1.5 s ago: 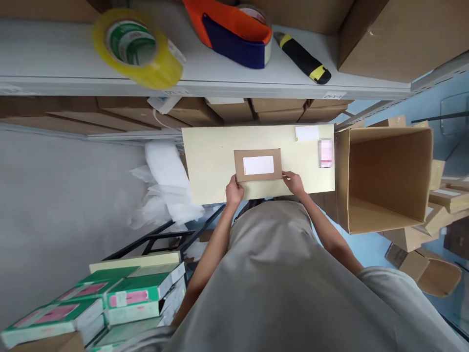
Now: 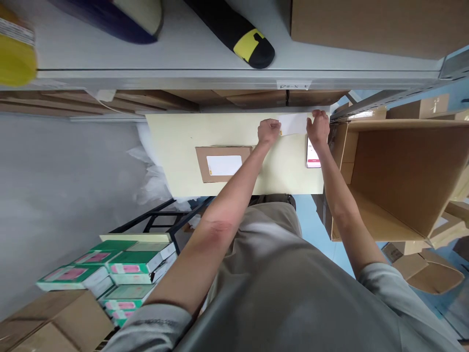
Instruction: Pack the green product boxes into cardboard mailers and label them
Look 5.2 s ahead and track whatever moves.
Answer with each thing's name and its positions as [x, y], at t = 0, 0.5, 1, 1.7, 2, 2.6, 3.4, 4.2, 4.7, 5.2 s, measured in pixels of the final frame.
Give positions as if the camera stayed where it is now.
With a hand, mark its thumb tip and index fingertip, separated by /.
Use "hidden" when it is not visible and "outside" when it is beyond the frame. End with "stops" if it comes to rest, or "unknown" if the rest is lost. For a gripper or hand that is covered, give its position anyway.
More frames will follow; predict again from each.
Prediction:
white shipping label: [294, 123] [305, 123] [317, 121] [319, 124] [333, 136] [236, 185] [69, 236] [59, 229] [58, 266] [127, 233]
left hand: [279, 125]/[280, 125] [293, 120]/[299, 120] [301, 130]/[307, 124] [301, 139]/[307, 123] [304, 141]/[306, 128] [243, 184]/[242, 183] [127, 239]/[163, 220] [125, 235]/[141, 224] [150, 228]/[155, 224] [167, 205]/[170, 204]
right hand: [304, 113]/[306, 116] [314, 110]/[316, 113] [324, 111]/[322, 115] [332, 123]/[326, 128] [344, 136]/[336, 139] [249, 187]/[246, 179] [139, 212]/[181, 201] [132, 209]/[171, 199] [125, 236]/[148, 226] [166, 220]/[178, 220]

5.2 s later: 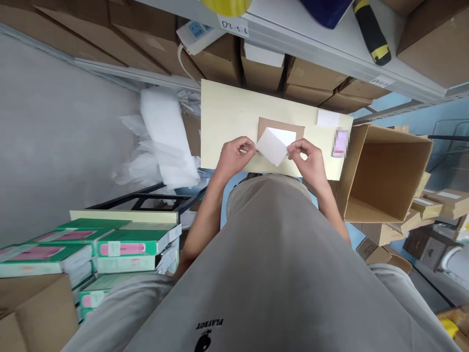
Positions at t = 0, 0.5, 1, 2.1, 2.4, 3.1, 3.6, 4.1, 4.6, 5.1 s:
white shipping label: [274, 146] [278, 143] [273, 141] [285, 141] [288, 148] [284, 144] [284, 151] [281, 155] [283, 133] [281, 139]
right hand: [288, 148]/[288, 153] [287, 146]/[287, 152] [285, 145]/[286, 152] [283, 155]/[278, 156] [302, 133]/[298, 136] [297, 151]/[298, 155] [300, 154]/[300, 160] [298, 154]/[298, 157] [297, 131]/[299, 134] [294, 137]/[294, 141]

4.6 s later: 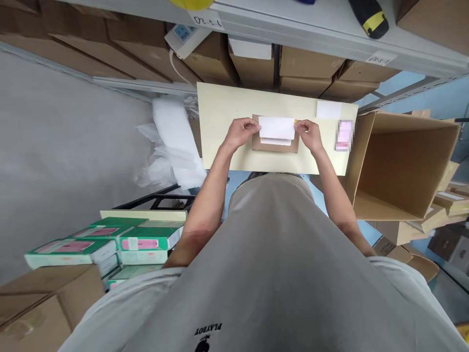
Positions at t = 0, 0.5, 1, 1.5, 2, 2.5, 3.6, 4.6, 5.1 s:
left hand: [263, 129]/[259, 129] [262, 135]/[261, 136] [263, 135]/[261, 136] [262, 135]/[261, 136] [261, 135]/[261, 137] [261, 136]/[261, 137] [277, 146]/[275, 131] [272, 142]/[268, 130] [266, 145]/[255, 132]
right hand: [292, 125]/[294, 129] [290, 131]/[292, 136] [290, 132]/[291, 136] [290, 131]/[291, 136] [291, 132]/[291, 136] [291, 133]/[291, 137] [279, 143]/[281, 130] [285, 143]/[281, 130] [290, 148]/[295, 134]

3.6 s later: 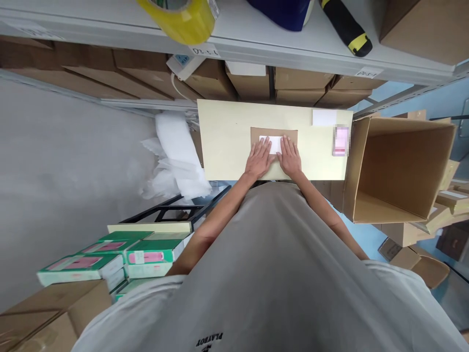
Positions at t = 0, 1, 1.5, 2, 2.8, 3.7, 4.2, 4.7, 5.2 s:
small brown cardboard mailer: [274, 144] [274, 144] [273, 146] [281, 154] [337, 188] [361, 173] [342, 161] [356, 155] hidden
left hand: [275, 155]/[273, 141] [271, 152]/[266, 140] [265, 155]/[253, 143] [252, 151]/[249, 144] [314, 180]/[311, 177] [363, 174]/[359, 167] [344, 159]/[338, 153] [359, 167]/[360, 169] [350, 192]/[350, 192]
right hand: [277, 152]/[278, 139] [283, 152]/[278, 140] [288, 157]/[292, 143] [309, 160]/[305, 149] [365, 202]/[353, 188] [364, 187]/[353, 186] [347, 166]/[333, 167] unknown

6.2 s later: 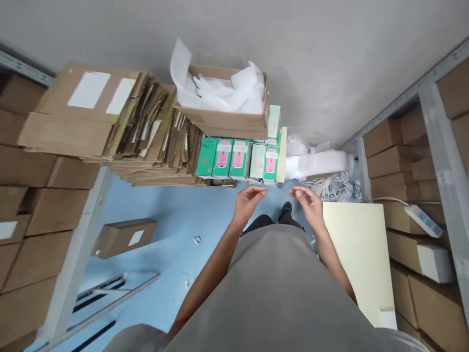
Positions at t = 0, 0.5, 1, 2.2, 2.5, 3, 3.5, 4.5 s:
green product box with pink picture: [240, 158] [240, 158] [240, 158] [311, 204] [342, 224] [380, 242] [401, 253] [384, 242]
left hand: [267, 192]/[264, 192] [237, 182]/[237, 182] [239, 178]/[234, 179] [287, 214]/[290, 206] [333, 226]/[330, 211] [401, 251]/[400, 232] [444, 252]/[436, 247] [410, 242]/[405, 232]
right hand: [296, 191]/[291, 189] [248, 167]/[246, 165] [242, 149]/[246, 143] [330, 201]/[338, 205] [363, 237]/[360, 239] [374, 258]/[368, 253] [381, 256]/[373, 248] [379, 251]/[378, 248]

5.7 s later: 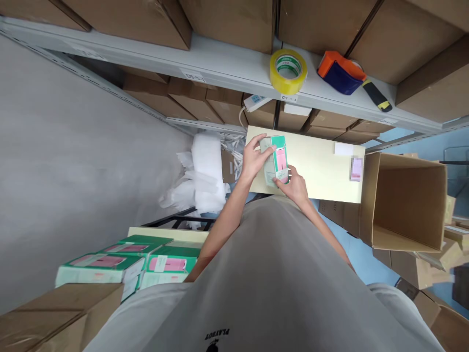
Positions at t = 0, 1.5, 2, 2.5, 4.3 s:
green product box with pink picture: [275, 160] [270, 155] [268, 160] [271, 160] [275, 179]
left hand: [276, 146]/[267, 134] [261, 174]/[262, 167] [260, 182]/[262, 173] [267, 183]/[258, 170] [265, 166]/[276, 174]
right hand: [273, 179]/[283, 165] [273, 163]/[278, 150] [271, 167]/[273, 156] unknown

